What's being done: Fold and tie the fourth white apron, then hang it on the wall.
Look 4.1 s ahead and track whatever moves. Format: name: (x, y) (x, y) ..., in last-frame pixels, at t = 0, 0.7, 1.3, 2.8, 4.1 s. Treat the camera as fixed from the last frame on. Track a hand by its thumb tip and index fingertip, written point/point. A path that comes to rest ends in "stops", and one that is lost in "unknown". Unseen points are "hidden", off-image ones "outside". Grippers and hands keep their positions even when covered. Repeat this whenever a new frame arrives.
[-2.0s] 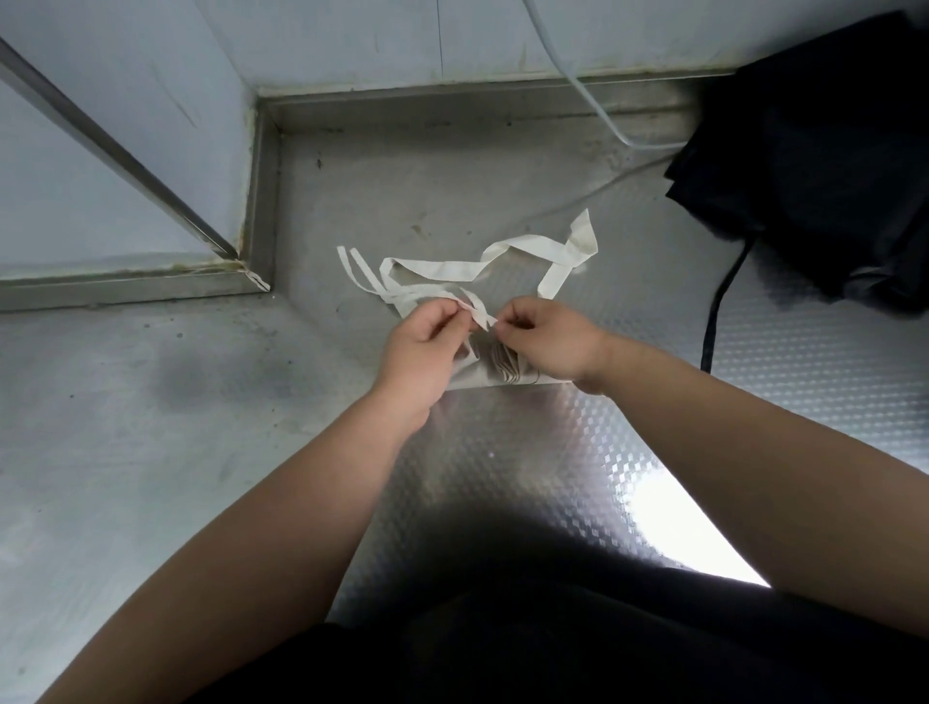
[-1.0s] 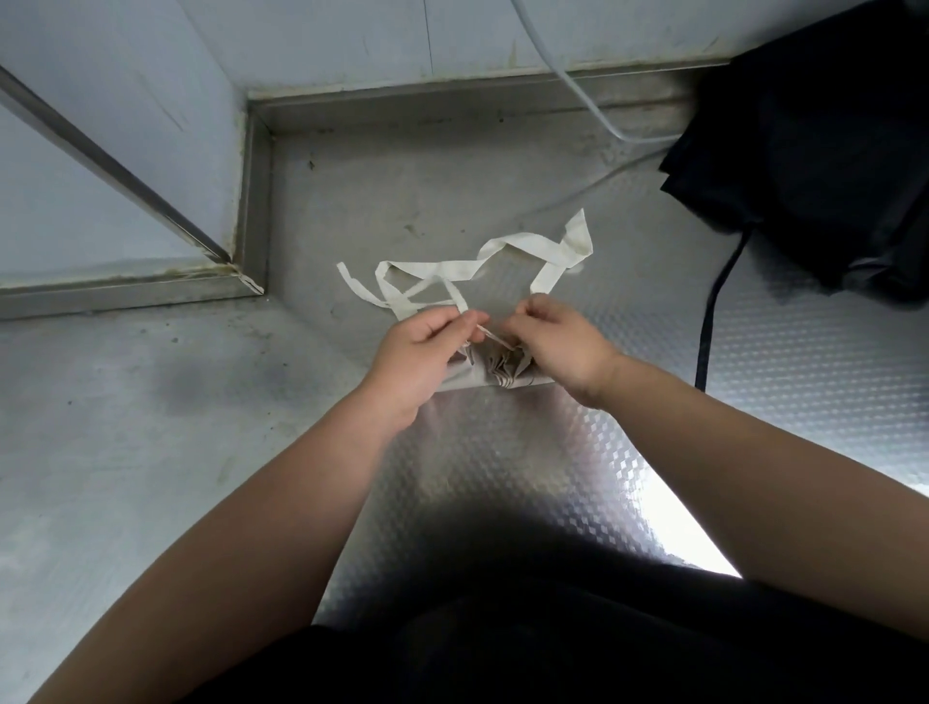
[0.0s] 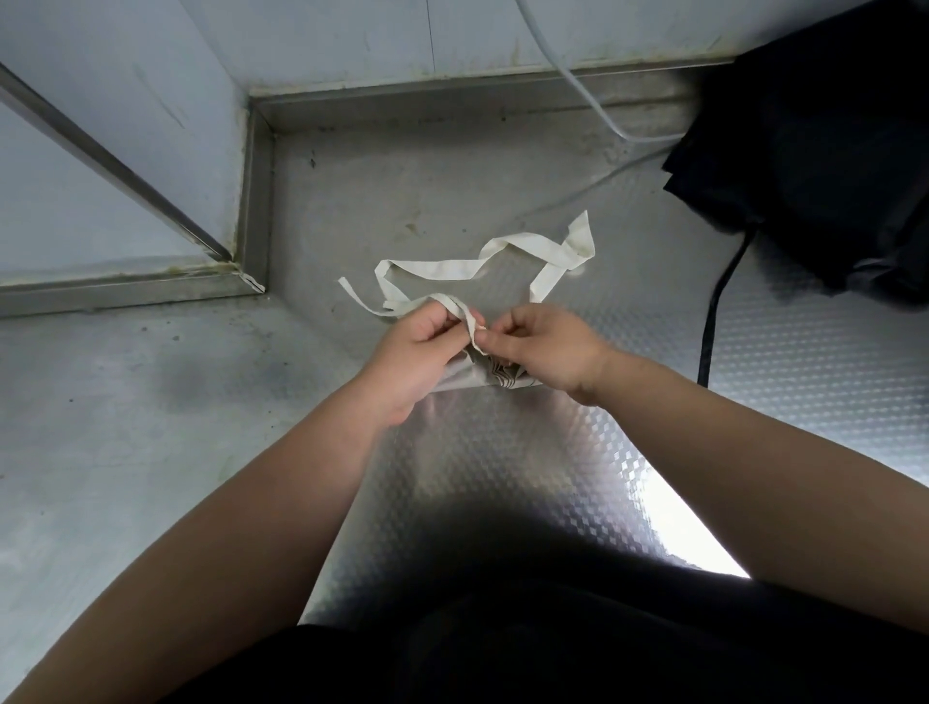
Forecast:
left hand: (476, 325)/(486, 322) (466, 319)/(476, 320) (436, 317)/(450, 326) (450, 329)/(467, 342) (404, 350)/(418, 349)
right hand: (465, 334)/(483, 345) (536, 299)/(569, 288) (526, 344)/(573, 357) (504, 347)/(509, 327) (523, 334)/(521, 326)

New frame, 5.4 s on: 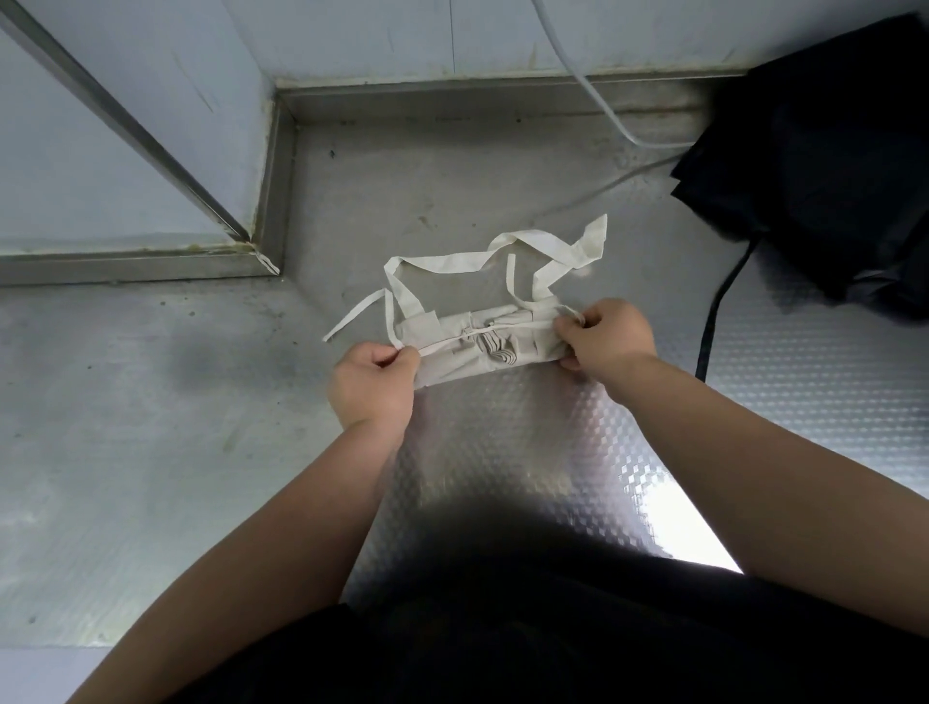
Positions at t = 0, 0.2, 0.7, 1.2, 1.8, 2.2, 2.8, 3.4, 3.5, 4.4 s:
white apron: (483, 344) (485, 344) (482, 343) (476, 322) (463, 312) (450, 324) (475, 423) (473, 405) (474, 408) (476, 418)
left hand: (406, 350)/(408, 359) (409, 350)/(364, 339) (440, 391)/(433, 356) (413, 329)/(410, 323) (443, 319)/(413, 304) (448, 329)/(371, 296) (458, 405)/(429, 410) (451, 384)/(445, 400) (453, 384)/(448, 384) (437, 371)/(457, 376)
right hand: (558, 319)/(574, 338) (554, 316)/(597, 313) (551, 362)/(544, 340) (534, 339)/(531, 306) (519, 294)/(521, 292) (469, 330)/(516, 364) (493, 388)/(517, 438) (505, 384)/(490, 381) (508, 386)/(495, 403) (458, 364)/(467, 386)

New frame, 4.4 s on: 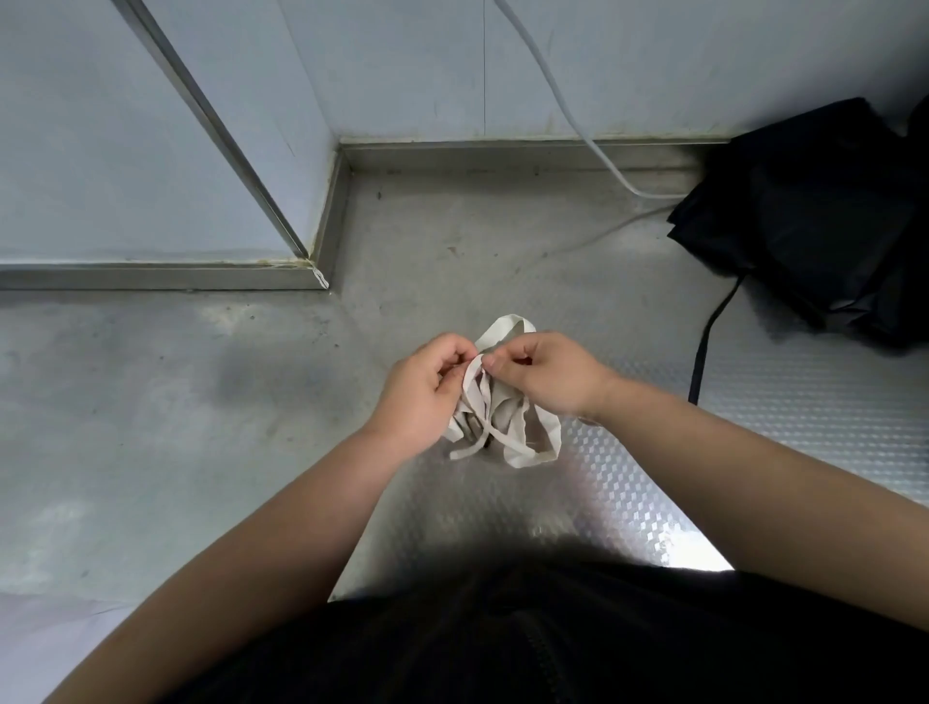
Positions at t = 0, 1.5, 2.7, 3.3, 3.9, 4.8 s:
white apron: (492, 406) (482, 414) (483, 401) (489, 402) (476, 404) (473, 423)
left hand: (461, 365)/(479, 366) (468, 365)/(475, 364) (450, 356)/(459, 360) (451, 367)/(465, 372) (444, 345)/(454, 371) (469, 368)/(476, 397)
right hand: (479, 358)/(485, 381) (481, 369)/(465, 362) (508, 340)/(496, 360) (539, 347)/(522, 364) (492, 352)/(482, 374) (457, 340)/(472, 377)

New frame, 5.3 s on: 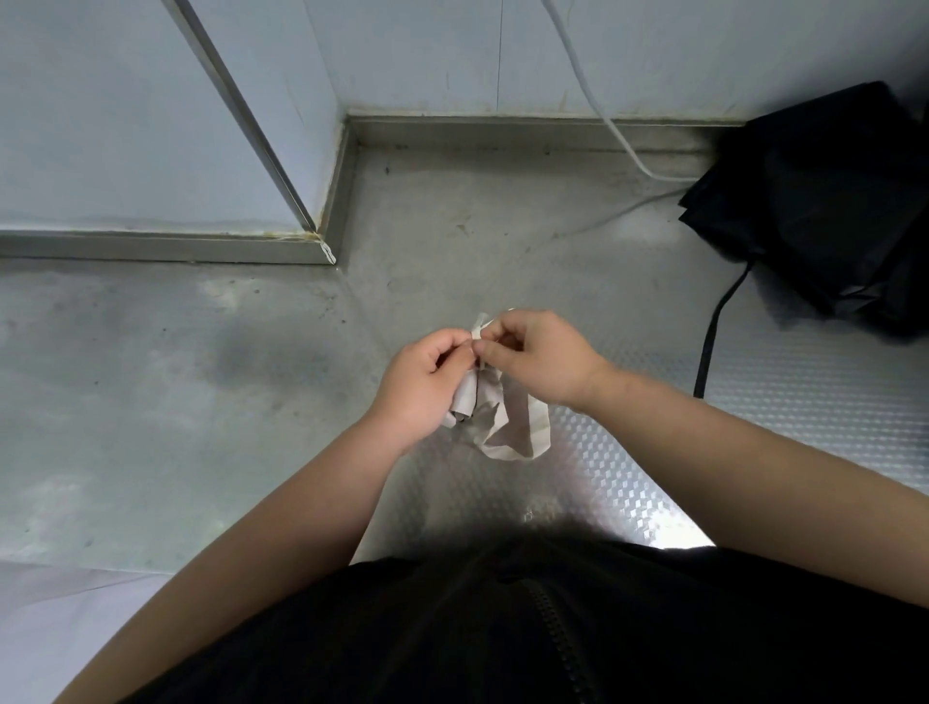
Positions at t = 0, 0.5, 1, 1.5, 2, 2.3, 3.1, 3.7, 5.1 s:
white apron: (482, 393) (483, 392) (477, 390) (467, 390) (463, 373) (452, 346) (437, 235) (396, 279) (437, 324)
left hand: (469, 345)/(484, 360) (469, 355)/(477, 355) (448, 354)/(450, 352) (441, 352)/(441, 362) (490, 418)/(447, 315) (478, 363)/(454, 335) (456, 211)/(461, 214) (433, 272)/(436, 269) (183, 20)/(204, 25)
right hand: (471, 344)/(480, 352) (485, 345)/(489, 355) (465, 355)/(471, 377) (473, 353)/(484, 383) (481, 355)/(488, 374) (470, 359)/(486, 314) (480, 347)/(489, 310) (596, 173)/(581, 183) (449, 45)/(495, 98)

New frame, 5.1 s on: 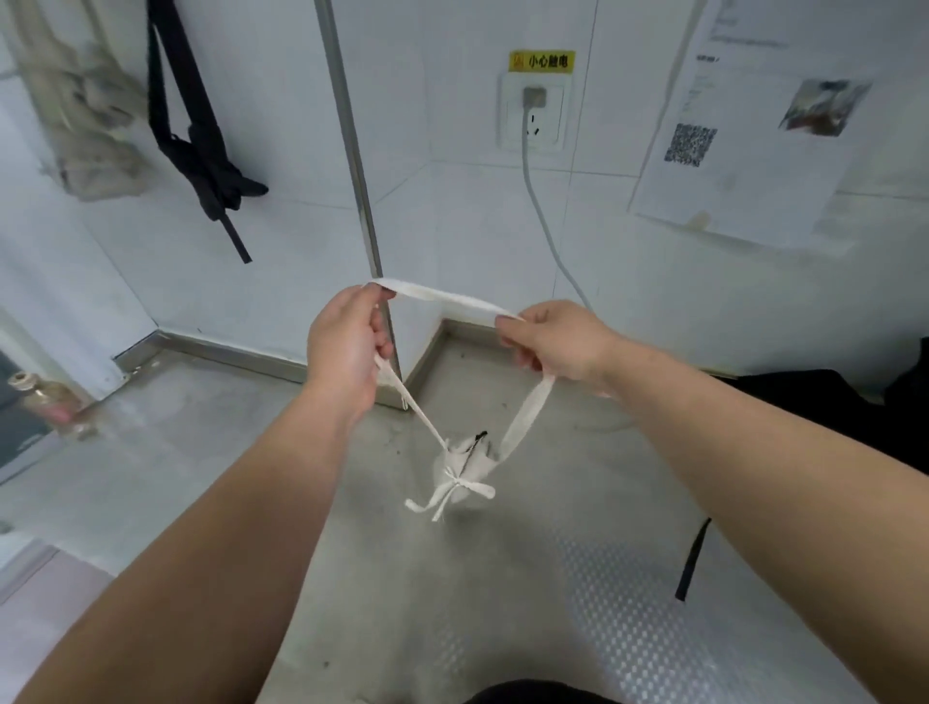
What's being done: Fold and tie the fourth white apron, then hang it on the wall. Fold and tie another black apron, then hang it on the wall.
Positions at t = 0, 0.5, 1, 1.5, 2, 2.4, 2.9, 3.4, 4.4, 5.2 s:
white apron: (464, 469) (366, 404) (185, 261) (138, 169) outside outside outside outside hidden hidden
left hand: (384, 295)/(392, 300) (191, 196)/(186, 164) outside outside outside unknown
right hand: (493, 319)/(509, 345) (349, 163)/(354, 156) outside outside outside outside outside outside outside outside

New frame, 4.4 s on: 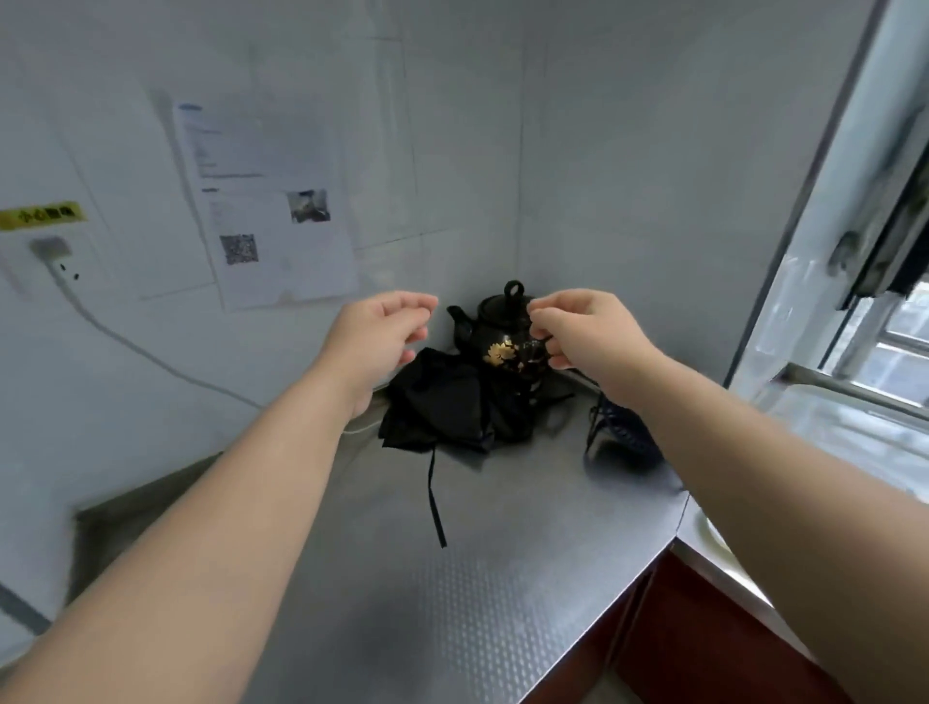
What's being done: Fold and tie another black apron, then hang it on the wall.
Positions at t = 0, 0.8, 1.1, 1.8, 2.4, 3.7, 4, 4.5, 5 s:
black apron: (453, 404) (453, 404) (439, 433) (390, 448) (354, 566) (411, 650) (373, 592) (399, 574) (398, 525)
left hand: (423, 308)/(441, 302) (505, 428)/(471, 380) (471, 428)/(474, 399) (343, 437)/(356, 410) (261, 646)/(285, 568) (281, 606)/(293, 591) (240, 532)/(254, 524) (478, 533)/(417, 441) (394, 426)/(425, 429)
right hand: (534, 310)/(522, 308) (531, 389)/(528, 382) (532, 386)/(528, 384) (451, 387)/(439, 381) (409, 498)/(392, 466) (459, 533)/(463, 534) (462, 454)/(467, 458) (409, 435)/(425, 469) (524, 435)/(506, 442)

